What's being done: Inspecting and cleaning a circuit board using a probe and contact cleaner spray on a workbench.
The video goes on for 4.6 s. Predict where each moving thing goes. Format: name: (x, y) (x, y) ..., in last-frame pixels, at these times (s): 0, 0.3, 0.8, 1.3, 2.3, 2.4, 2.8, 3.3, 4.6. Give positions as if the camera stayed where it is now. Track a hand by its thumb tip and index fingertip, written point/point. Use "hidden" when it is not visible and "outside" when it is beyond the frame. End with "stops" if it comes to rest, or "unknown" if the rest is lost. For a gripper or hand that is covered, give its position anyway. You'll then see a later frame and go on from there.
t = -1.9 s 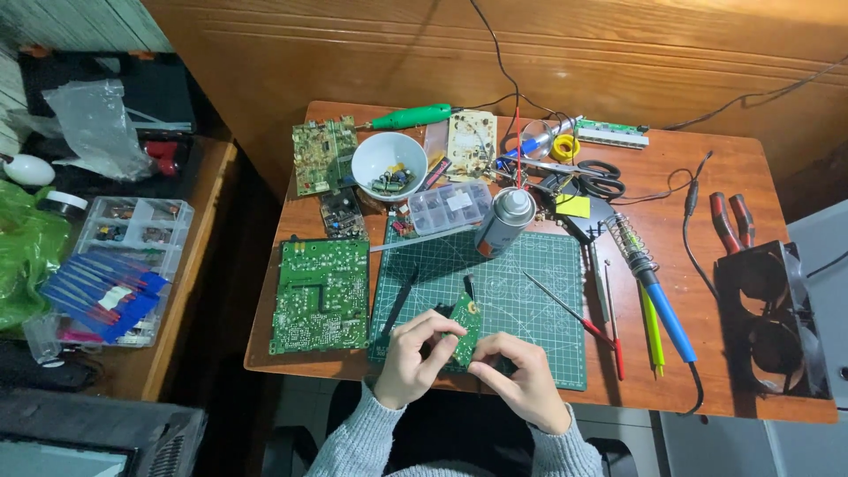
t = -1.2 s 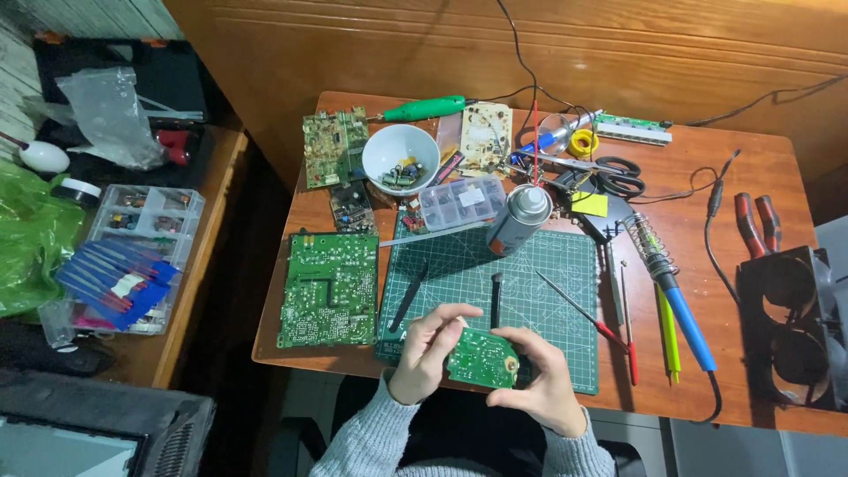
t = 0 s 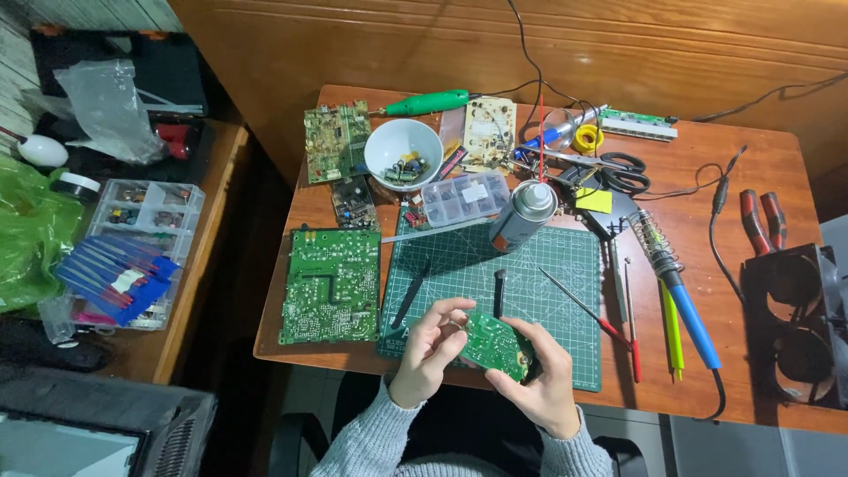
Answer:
small green circuit board: (494, 346) (495, 344) (496, 339) (494, 335) (449, 295) (451, 292) (452, 293) (450, 285) (452, 278)
contact cleaner spray can with red straw: (522, 219) (522, 219) (522, 219) (522, 219) (522, 219) (524, 216) (625, 325) (563, 392) (543, 389)
left hand: (464, 334)/(475, 305) (464, 342)/(473, 306) (465, 342)/(467, 307) (467, 339)/(466, 305) (451, 305)/(444, 271) (456, 309)/(446, 273) (462, 316)/(447, 281) (469, 322)/(450, 281) (458, 308)/(455, 278)
right hand: (486, 367)/(504, 318) (485, 368)/(504, 319) (487, 363)/(521, 307) (491, 359)/(518, 310) (510, 238)/(570, 195) (501, 227)/(543, 184) (611, 317)/(665, 299) (546, 390)/(570, 322) (517, 394)/(532, 341)

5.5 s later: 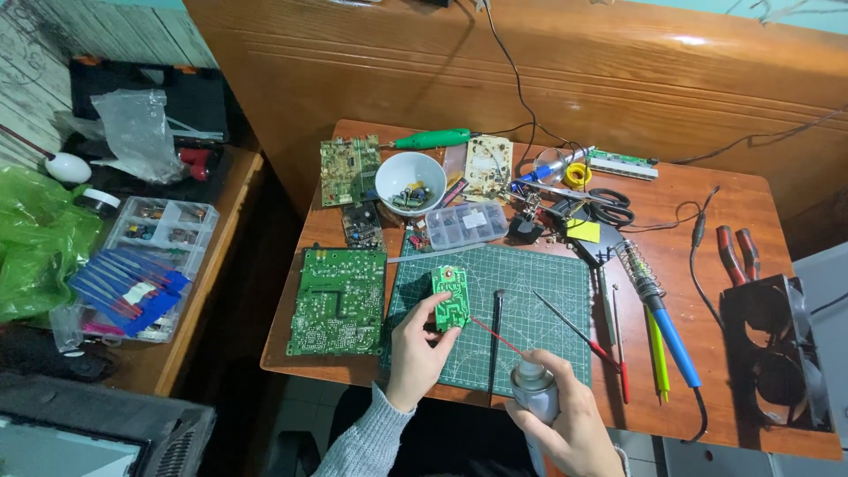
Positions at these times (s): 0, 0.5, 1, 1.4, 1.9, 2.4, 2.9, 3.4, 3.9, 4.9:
contact cleaner spray can with red straw: (535, 403) (535, 404) (536, 403) (536, 402) (535, 403) (534, 403) (535, 402) (566, 375) (539, 275) (534, 240)
thin black brush: (494, 346) (494, 346) (494, 346) (494, 346) (494, 346) (494, 346) (494, 346) (494, 346) (494, 346) (513, 344)
right hand: (511, 406)/(526, 359) (510, 408)/(525, 360) (512, 406)/(528, 358) (512, 406)/(528, 358) (510, 407)/(526, 359) (509, 405)/(525, 359) (510, 406)/(526, 358) (561, 376)/(599, 317) (525, 281)/(561, 246) (495, 331)/(510, 331)

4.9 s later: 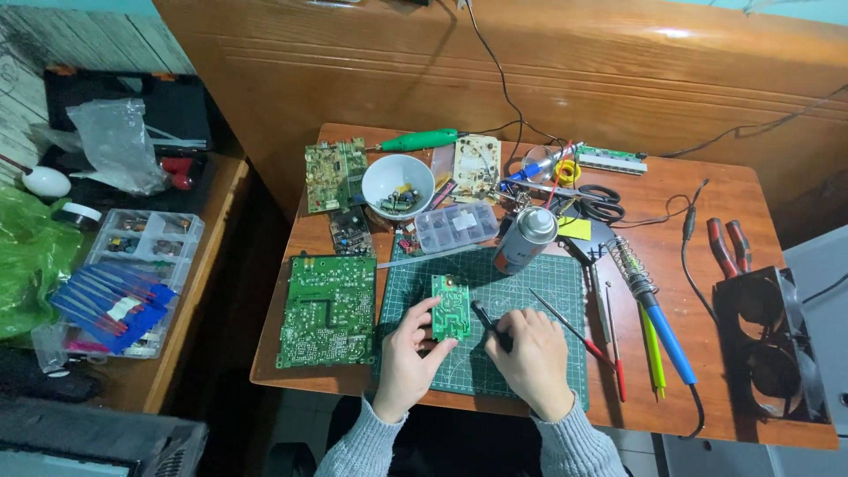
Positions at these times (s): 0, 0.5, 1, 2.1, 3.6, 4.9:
thin black brush: (507, 347) (513, 371) (537, 346) (534, 351) (538, 362) (536, 371)
left hand: (455, 341)/(438, 299) (460, 346)/(456, 310) (460, 346)/(453, 321) stops
right hand: (489, 334)/(505, 333) (503, 358)/(507, 342) (517, 343)/(510, 345) (508, 343)/(495, 338) (514, 345)/(501, 349) (525, 345)/(500, 358)

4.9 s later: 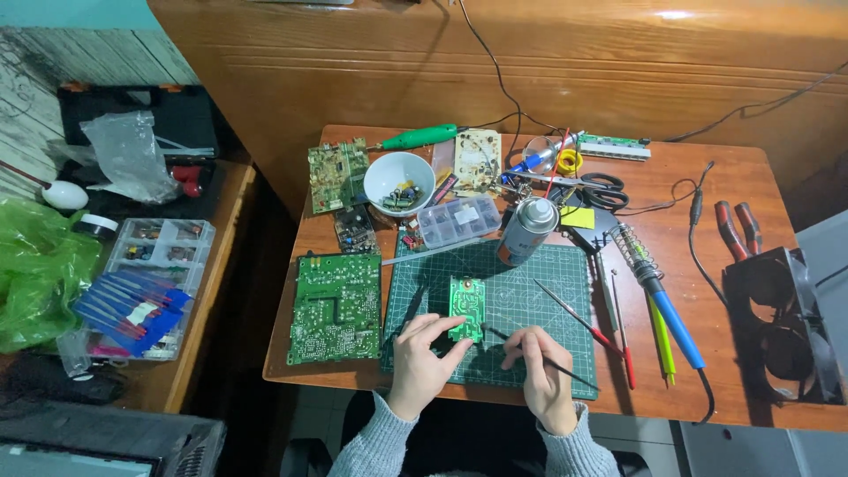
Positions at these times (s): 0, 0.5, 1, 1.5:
right hand: (530, 334)/(506, 348) (530, 334)/(506, 339) (540, 339)/(503, 362) (536, 340)/(513, 368)

